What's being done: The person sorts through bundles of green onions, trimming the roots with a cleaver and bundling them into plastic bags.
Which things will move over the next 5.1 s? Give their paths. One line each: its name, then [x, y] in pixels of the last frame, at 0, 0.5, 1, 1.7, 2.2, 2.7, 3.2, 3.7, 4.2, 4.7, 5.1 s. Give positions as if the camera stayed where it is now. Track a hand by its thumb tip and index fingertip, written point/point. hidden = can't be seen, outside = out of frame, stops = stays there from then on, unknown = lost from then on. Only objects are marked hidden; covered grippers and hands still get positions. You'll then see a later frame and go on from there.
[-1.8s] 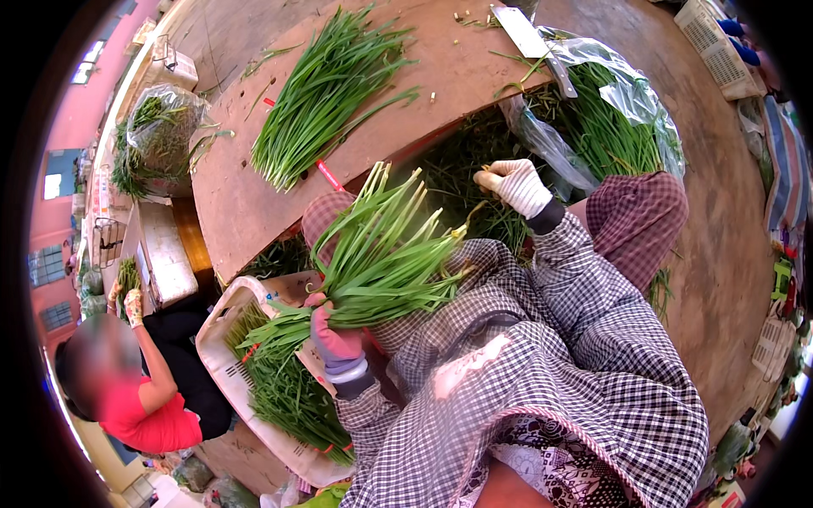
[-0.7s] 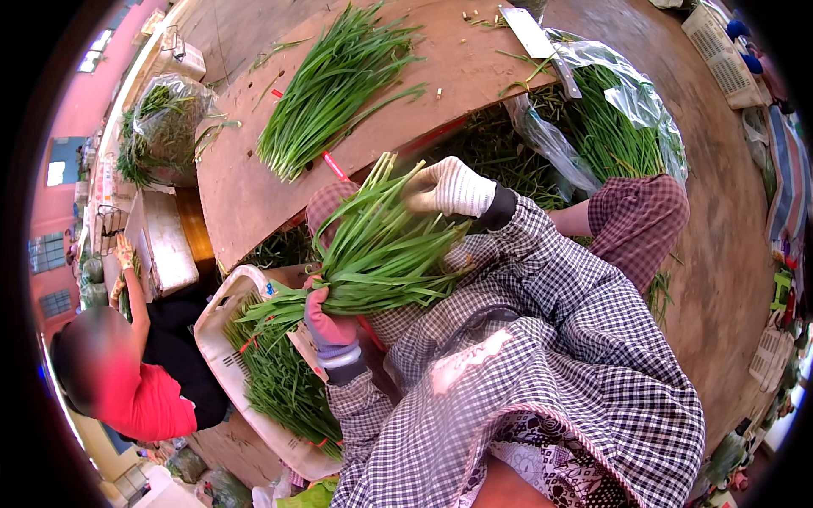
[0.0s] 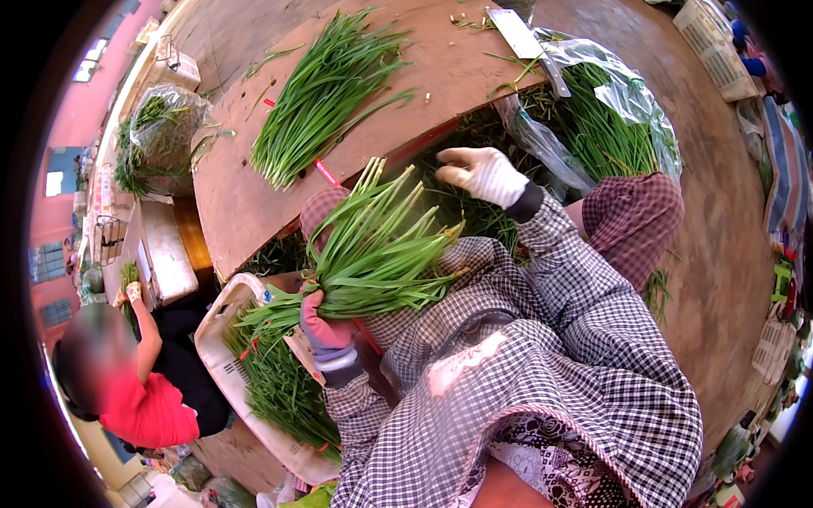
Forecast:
loose handful of green onions: [365, 263] [362, 266] [351, 262] [344, 258] [339, 258] [341, 260] [338, 260] [341, 258] [340, 254] [341, 257] [338, 261]
left hand: [318, 295]/[313, 280] [307, 299]/[306, 281] [302, 288]/[303, 274] [305, 290]/[306, 275] [301, 293]/[303, 282] [305, 293]/[306, 282] [307, 293]/[306, 286] [306, 294]/[306, 283] [307, 290]/[311, 278] stops
right hand: [441, 174]/[443, 157] [508, 142]/[511, 133] [424, 210]/[421, 209] [410, 248]/[408, 240] [475, 199]/[482, 172] [410, 220]/[410, 222] [425, 186]/[419, 179] [506, 134]/[510, 133] [368, 204]/[362, 200] [384, 193]/[372, 179] [374, 221]/[373, 212]

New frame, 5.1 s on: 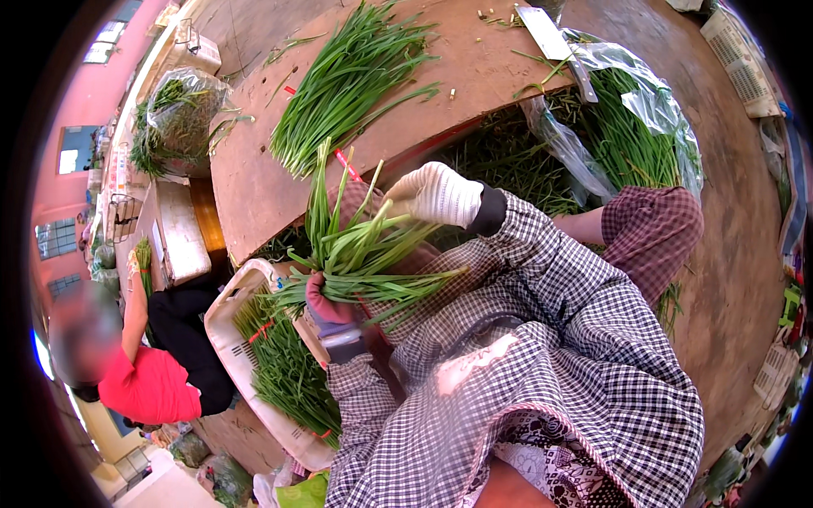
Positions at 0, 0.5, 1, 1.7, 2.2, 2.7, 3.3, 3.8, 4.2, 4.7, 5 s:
loose handful of green onions: [352, 253] [355, 248] [356, 246] [353, 240] [364, 267] [348, 245] [351, 245] [352, 244] [352, 247] [350, 284] [346, 281]
left hand: [317, 276]/[320, 265] [320, 276]/[321, 266] [316, 276]/[319, 265] [324, 276]/[327, 265] [312, 295]/[316, 279] [309, 280]/[312, 266] [318, 275]/[317, 261] [314, 271]/[312, 255] [311, 274]/[317, 256] [310, 286]/[314, 265] [305, 285]/[308, 267]
right hand: [391, 216]/[390, 207] [517, 136]/[512, 134] [444, 282]/[433, 257] [544, 198]/[546, 191] [547, 170]/[546, 167] [488, 229]/[487, 207] [466, 254]/[465, 244] [418, 269]/[416, 249] [509, 184]/[496, 185] [540, 198]/[548, 192] [471, 194]/[476, 160]

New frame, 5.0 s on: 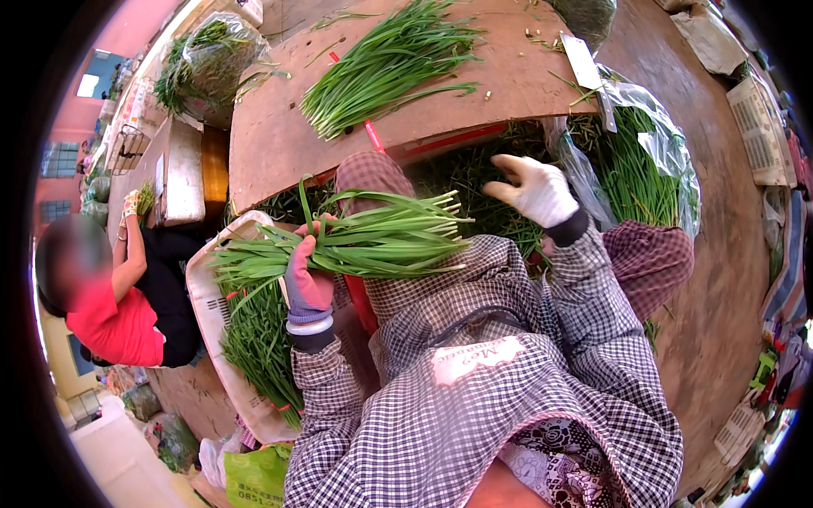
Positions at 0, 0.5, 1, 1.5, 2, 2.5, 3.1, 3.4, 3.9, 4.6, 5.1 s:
loose handful of green onions: [351, 245] [317, 222] [547, 111] [540, 110] [423, 136] [432, 136] [423, 134] stops
left hand: [309, 239]/[316, 224] [314, 203]/[321, 176] [412, 202]/[400, 164] [511, 219]/[485, 173] [472, 184]/[487, 172] [464, 183]/[484, 172] [450, 187]/[474, 176] [451, 182]/[473, 174] [460, 184]/[476, 180] [462, 189]/[472, 176] [460, 181]/[467, 172]
right hand: [490, 188]/[500, 160] [384, 273]/[377, 208] [516, 141]/[509, 144] [504, 137]/[505, 136] [489, 204]/[498, 202] [507, 184]/[498, 185] [464, 213]/[468, 204] [473, 208]/[478, 194] [487, 196]/[485, 195] [474, 198]/[479, 195] [524, 189]/[527, 194]

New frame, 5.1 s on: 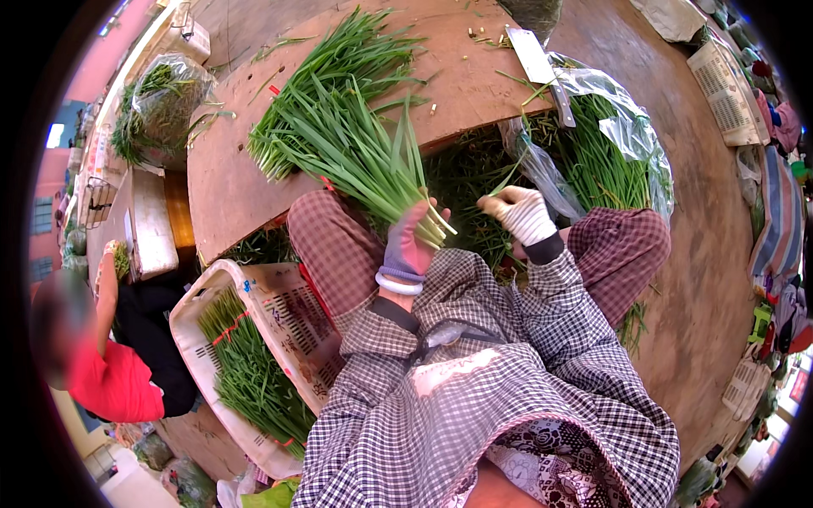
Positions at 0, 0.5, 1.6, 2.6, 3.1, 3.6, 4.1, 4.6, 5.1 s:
left hand: [417, 203]/[423, 191] [378, 199]/[424, 184] [420, 206]/[425, 190] [430, 210]/[428, 200] [421, 211]/[433, 196] [415, 208]/[434, 197] [418, 214]/[431, 195] stops
right hand: [484, 200]/[488, 203] [448, 220]/[448, 225] [438, 222]/[437, 222] [429, 247]/[439, 242] [445, 221]/[451, 215] [445, 225]/[449, 219] [439, 229]/[439, 223] [427, 214]/[431, 208] [428, 213]/[430, 211]

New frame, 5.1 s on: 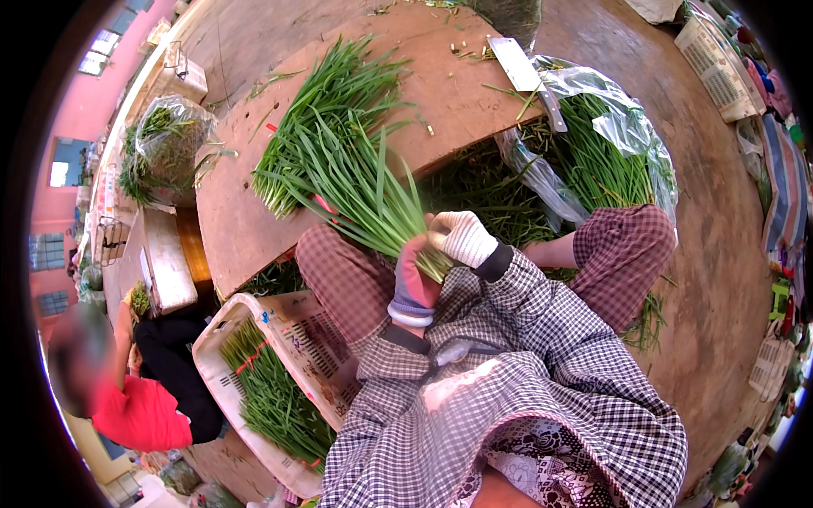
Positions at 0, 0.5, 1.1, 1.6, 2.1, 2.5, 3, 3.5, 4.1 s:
right hand: [430, 235]/[433, 233] [443, 230]/[446, 227] [452, 225]/[452, 224] [432, 233]/[434, 220] [426, 242]/[430, 231] [455, 221]/[452, 215] [457, 246]/[457, 247] [455, 267]/[463, 259] [463, 233]/[467, 231]

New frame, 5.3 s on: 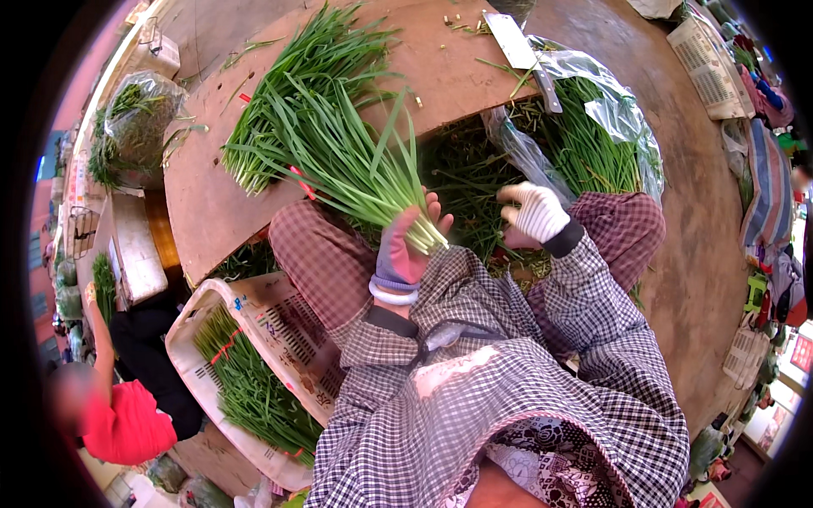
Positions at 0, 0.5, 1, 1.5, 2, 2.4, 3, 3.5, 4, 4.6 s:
loose handful of green onions: [362, 168] [359, 165] [433, 150] [439, 142] [413, 150] stops
left hand: [411, 210]/[422, 190] [410, 207]/[420, 195] [439, 238]/[402, 198] [446, 238]/[424, 201] [431, 221]/[435, 215] [425, 219]/[438, 214] [412, 219]/[434, 214] [420, 220]/[433, 214] [427, 224]/[432, 214] [430, 223]/[432, 214]
right hand: [502, 211]/[501, 198] [437, 250]/[448, 249] [419, 219]/[417, 205] [428, 230]/[421, 224] [433, 208]/[428, 194] [434, 201]/[431, 182] [439, 197]/[435, 187] [435, 211]/[439, 211] [434, 207]/[431, 201] [442, 213]/[448, 217]

